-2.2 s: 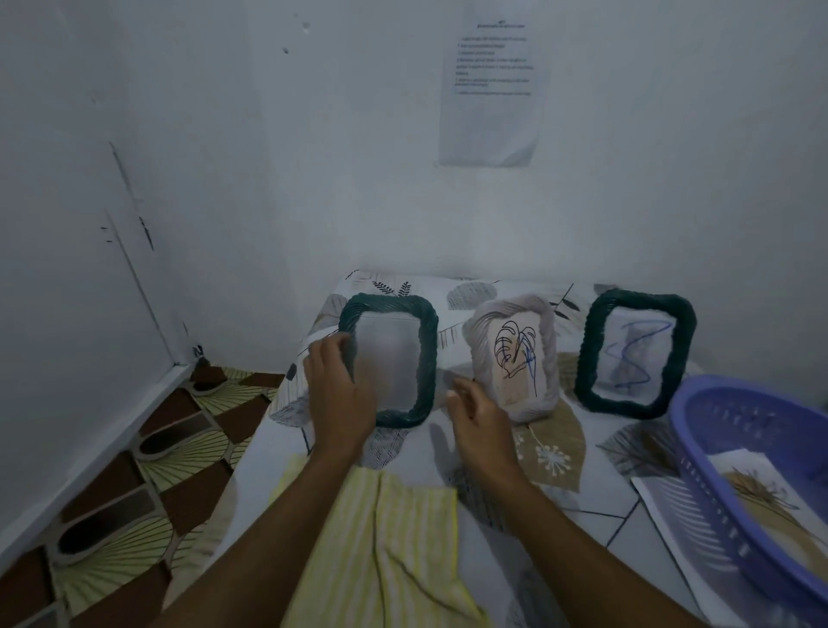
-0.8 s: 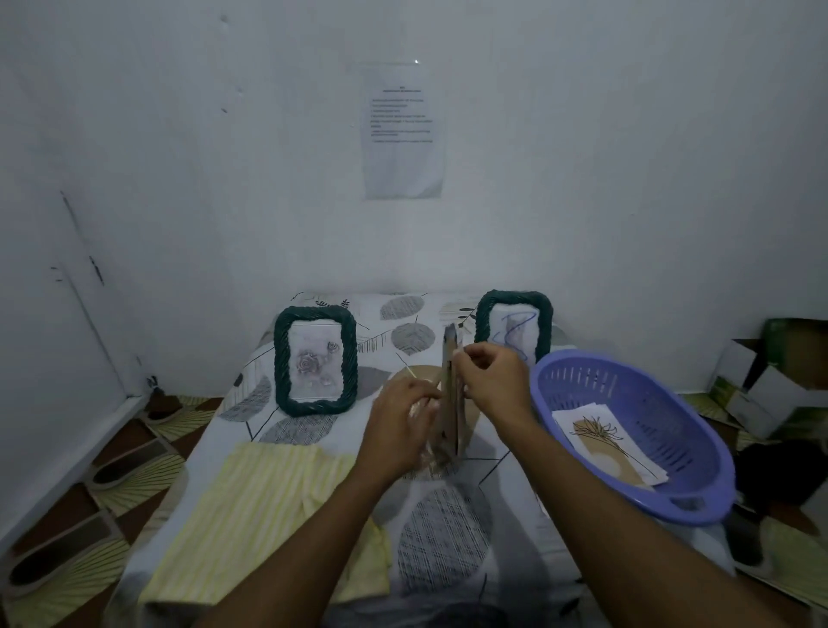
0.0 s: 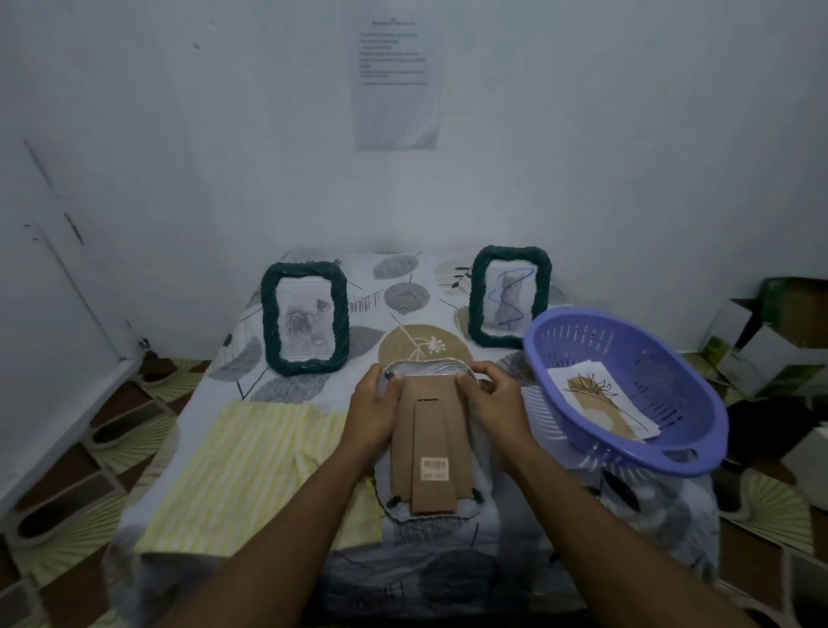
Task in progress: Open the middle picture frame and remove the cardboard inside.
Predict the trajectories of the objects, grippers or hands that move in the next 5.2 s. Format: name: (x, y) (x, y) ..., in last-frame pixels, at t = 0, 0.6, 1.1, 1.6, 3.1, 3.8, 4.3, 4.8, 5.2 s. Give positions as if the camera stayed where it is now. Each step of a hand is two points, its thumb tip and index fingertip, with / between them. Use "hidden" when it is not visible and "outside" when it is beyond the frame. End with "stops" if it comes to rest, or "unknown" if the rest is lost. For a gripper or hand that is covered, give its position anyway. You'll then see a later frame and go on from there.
gray-rimmed picture frame: (431, 440) (433, 437) (433, 437) (422, 437) (430, 394) (449, 430) (455, 436) stops
brown cardboard backing: (432, 443) (434, 439) (433, 438) (423, 437) (431, 393) (448, 431) (455, 434) (451, 431) (447, 420)
yellow striped towel: (259, 477) (259, 477) (232, 470) (220, 459) (239, 455) stops
left hand: (402, 367)/(407, 375) (395, 373)/(399, 364) (328, 429)/(323, 419) (322, 416)/(318, 397) (404, 430)/(384, 356) (414, 414)/(398, 432) (456, 426)/(425, 415) (475, 436)/(429, 414) (451, 404)/(430, 412)
right hand: (460, 371)/(458, 369) (468, 374)/(460, 369) (469, 377)/(461, 373) (456, 375)/(445, 373) (469, 440)/(479, 368) (486, 413)/(488, 396) (497, 421)/(489, 407) (504, 425)/(483, 412) (486, 412)/(474, 403)

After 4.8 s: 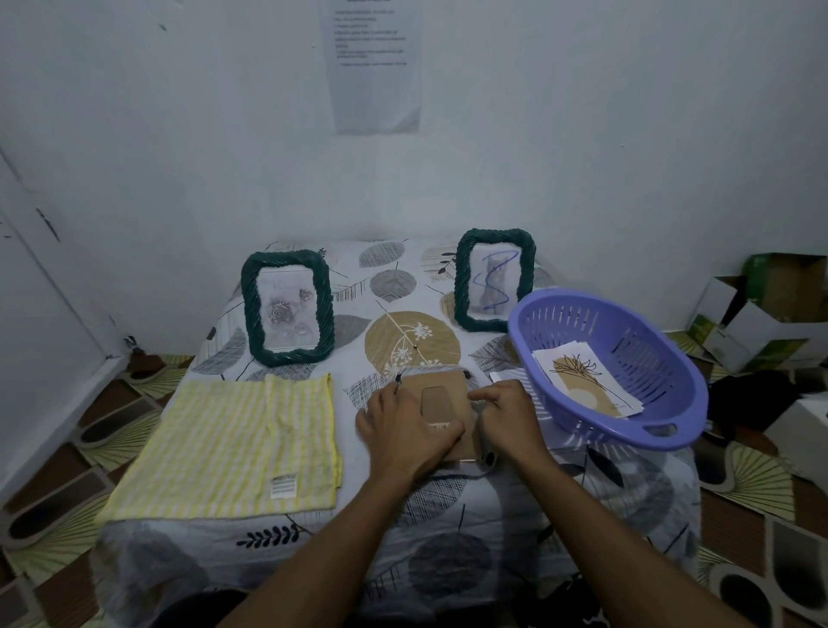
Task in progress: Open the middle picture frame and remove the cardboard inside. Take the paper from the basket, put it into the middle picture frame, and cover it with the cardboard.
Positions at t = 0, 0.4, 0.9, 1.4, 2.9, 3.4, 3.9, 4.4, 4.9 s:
brown cardboard backing: (437, 416) (433, 405) (356, 409) (353, 421) (336, 423) stops
paper with leaf drawing: hidden hidden (436, 418) (434, 418) (493, 387) (549, 410) (545, 422) stops
paper with tan flower print: (585, 381) (585, 381) (585, 381) (585, 381) (585, 381) (585, 381) (582, 387) (564, 380) (558, 345)
left hand: (460, 419)/(415, 399) (435, 389)/(415, 397) (321, 402)/(322, 388) (319, 400)/(322, 386) (463, 367)/(465, 369) (504, 380)/(510, 389) (534, 343)/(527, 323) (530, 346)/(509, 321) (495, 329)/(483, 318)
right hand: (489, 407)/(469, 396) (471, 395)/(459, 386) (395, 390)/(382, 381) (447, 391)/(432, 385) (530, 364)/(534, 352) (532, 357)/(532, 346) (560, 355)/(566, 348) (557, 363)/(576, 370) (553, 301)/(559, 318)

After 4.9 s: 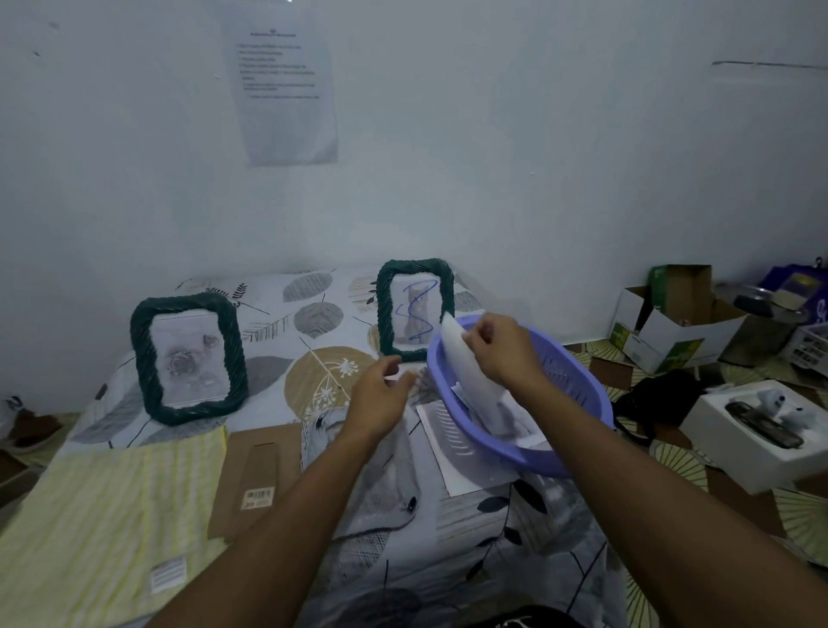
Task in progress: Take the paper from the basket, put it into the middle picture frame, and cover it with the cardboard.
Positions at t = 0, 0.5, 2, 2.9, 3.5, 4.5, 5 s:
brown cardboard backing: (256, 480) (256, 480) (256, 480) (256, 480) (256, 480) (292, 453) (368, 446)
paper with tan flower print: (475, 375) (343, 435) (351, 468) (353, 467) (350, 467) (313, 522) (313, 522)
left hand: (411, 364)/(402, 353) (324, 411)/(311, 386) (330, 436)/(317, 420) (314, 432)/(322, 420) (311, 430)/(322, 415) (286, 436)/(262, 433) (319, 432)/(322, 406)
right hand: (467, 332)/(473, 349) (378, 408)/(384, 401) (385, 428)/(391, 414) (387, 422)/(392, 403) (393, 416)/(392, 404) (312, 421)/(302, 425) (385, 415)/(387, 391)

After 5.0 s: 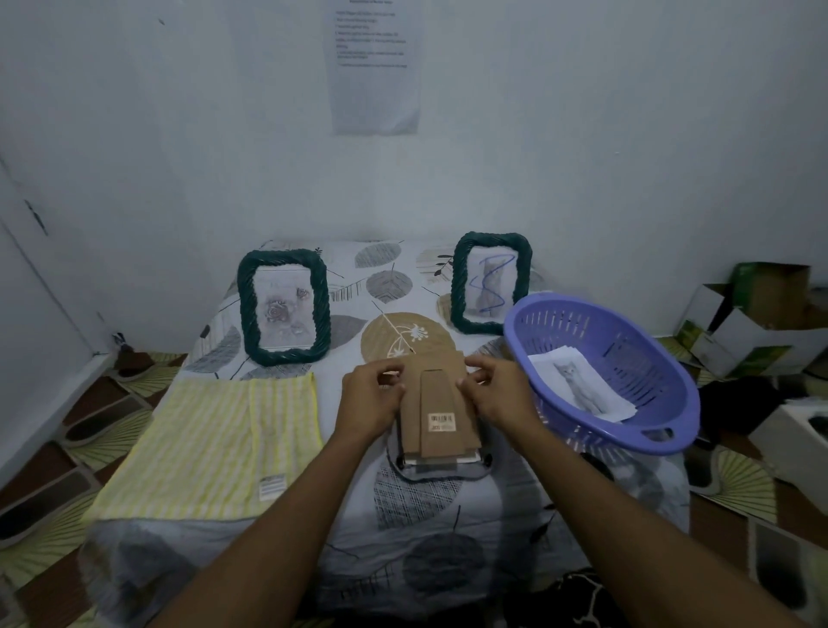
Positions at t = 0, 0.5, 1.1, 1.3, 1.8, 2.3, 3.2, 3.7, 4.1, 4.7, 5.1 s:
brown cardboard backing: (436, 407) (438, 419) stops
left hand: (400, 384)/(403, 362) (405, 395)/(409, 370) (405, 402)/(413, 387) (405, 404)/(410, 400) (412, 402)/(408, 399) (411, 404)/(407, 394) (414, 461)/(395, 435) (419, 467)/(403, 472) (418, 463)/(410, 443) stops
right hand: (462, 377)/(464, 355) (461, 389)/(461, 368) (458, 398)/(459, 393) (458, 400)/(462, 406) (457, 394)/(461, 381) (460, 394)/(461, 375) (482, 459)/(490, 454) (478, 466)/(476, 458) (478, 463)/(479, 453) (477, 461)/(473, 446) (477, 461)/(472, 448)

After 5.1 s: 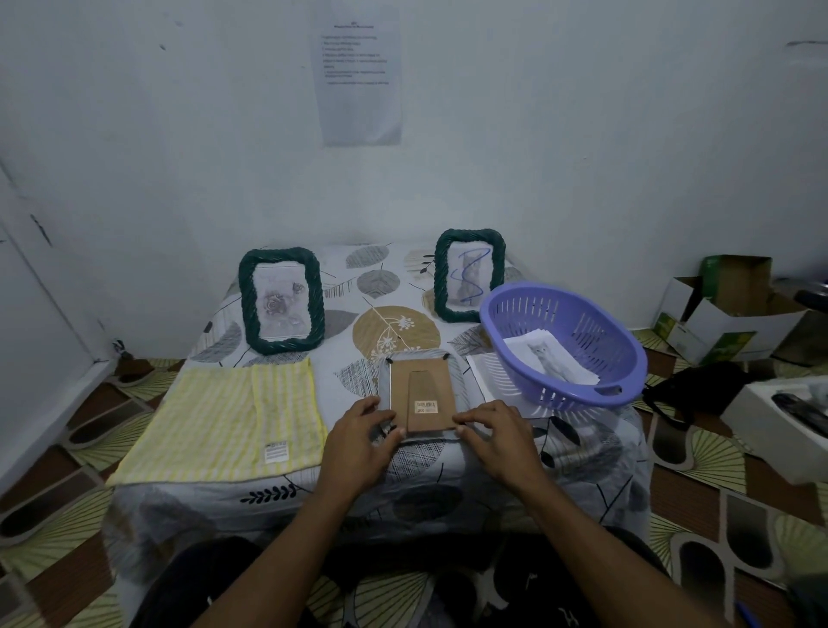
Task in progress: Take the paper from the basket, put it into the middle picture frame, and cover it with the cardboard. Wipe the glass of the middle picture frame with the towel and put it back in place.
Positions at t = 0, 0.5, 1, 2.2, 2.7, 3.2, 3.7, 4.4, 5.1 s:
gray-rimmed picture frame: (422, 396) (421, 395) (423, 396) (422, 396) (421, 396) (419, 391) (395, 341) (404, 376) (406, 371)
brown cardboard backing: (422, 395) (421, 394) (423, 395) (422, 395) (421, 395) (420, 388) (401, 345) hidden hidden
yellow striped towel: (226, 423) (226, 423) (226, 423) (226, 423) (226, 423) (226, 423) (226, 423) (224, 420) (218, 409)
left hand: (404, 429)/(394, 413) (401, 428)/(392, 407) (399, 425)/(392, 408) (393, 423)/(392, 406) (396, 424)/(391, 405) (432, 383)/(420, 369) (404, 338)/(407, 324) (308, 382)/(297, 373) (288, 338)/(298, 336)
right hand: (457, 424)/(453, 415) (469, 420)/(448, 415) (460, 435)/(458, 428) (444, 430)/(461, 429) (448, 428)/(453, 426) (467, 373)/(456, 367) (449, 321)/(432, 325) (431, 357)/(425, 352) (432, 345)/(423, 342)

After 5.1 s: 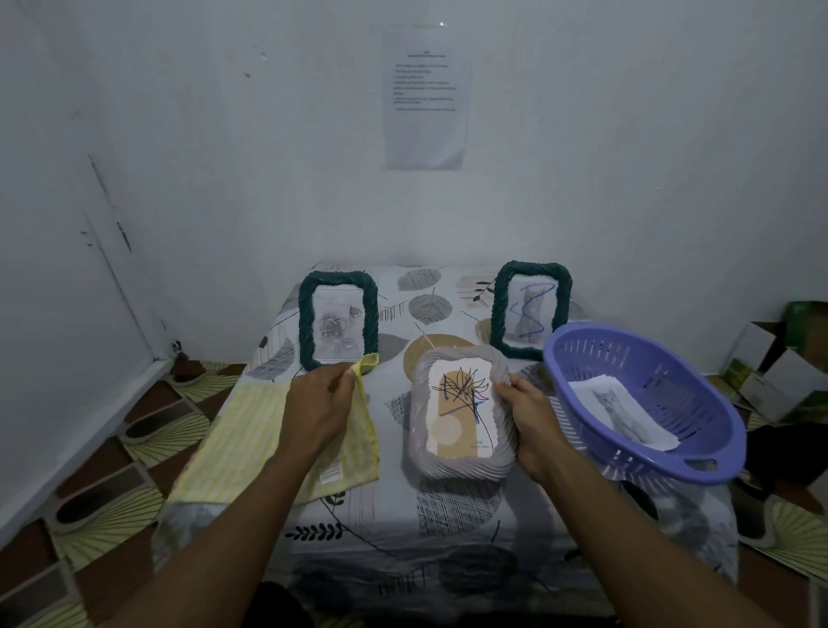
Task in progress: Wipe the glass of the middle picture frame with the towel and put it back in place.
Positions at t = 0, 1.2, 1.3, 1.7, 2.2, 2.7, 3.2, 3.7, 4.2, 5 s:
gray-rimmed picture frame: (462, 412) (465, 417) (463, 416) (480, 391) (462, 405) (453, 408) (448, 403) (460, 386) (462, 393) (484, 402)
paper with tan flower print: (462, 409) (463, 413) (462, 412) (479, 388) (472, 408) (461, 408) (451, 398) (462, 384) (464, 391) (485, 399)
yellow striped towel: (274, 438) (311, 425) (319, 442) (323, 392) (375, 448) (369, 455) (367, 464) (357, 464) (357, 459) (367, 464)
left hand: (346, 368)/(355, 365) (334, 319)/(337, 323) (349, 340)/(350, 343) (271, 238)/(270, 236) (451, 385)/(470, 379) (451, 406)/(457, 376) (458, 434)/(475, 390) (433, 425)/(447, 383) (443, 410)/(446, 366) (469, 449)/(480, 406)
right hand: (492, 386)/(483, 383) (497, 387)/(485, 381) (495, 385)/(483, 380) (514, 357)/(502, 350) (501, 375)/(488, 372) (488, 380)/(475, 371) (486, 377)/(474, 372) (501, 363)/(490, 359) (504, 370)/(490, 368) (527, 381)/(512, 376)

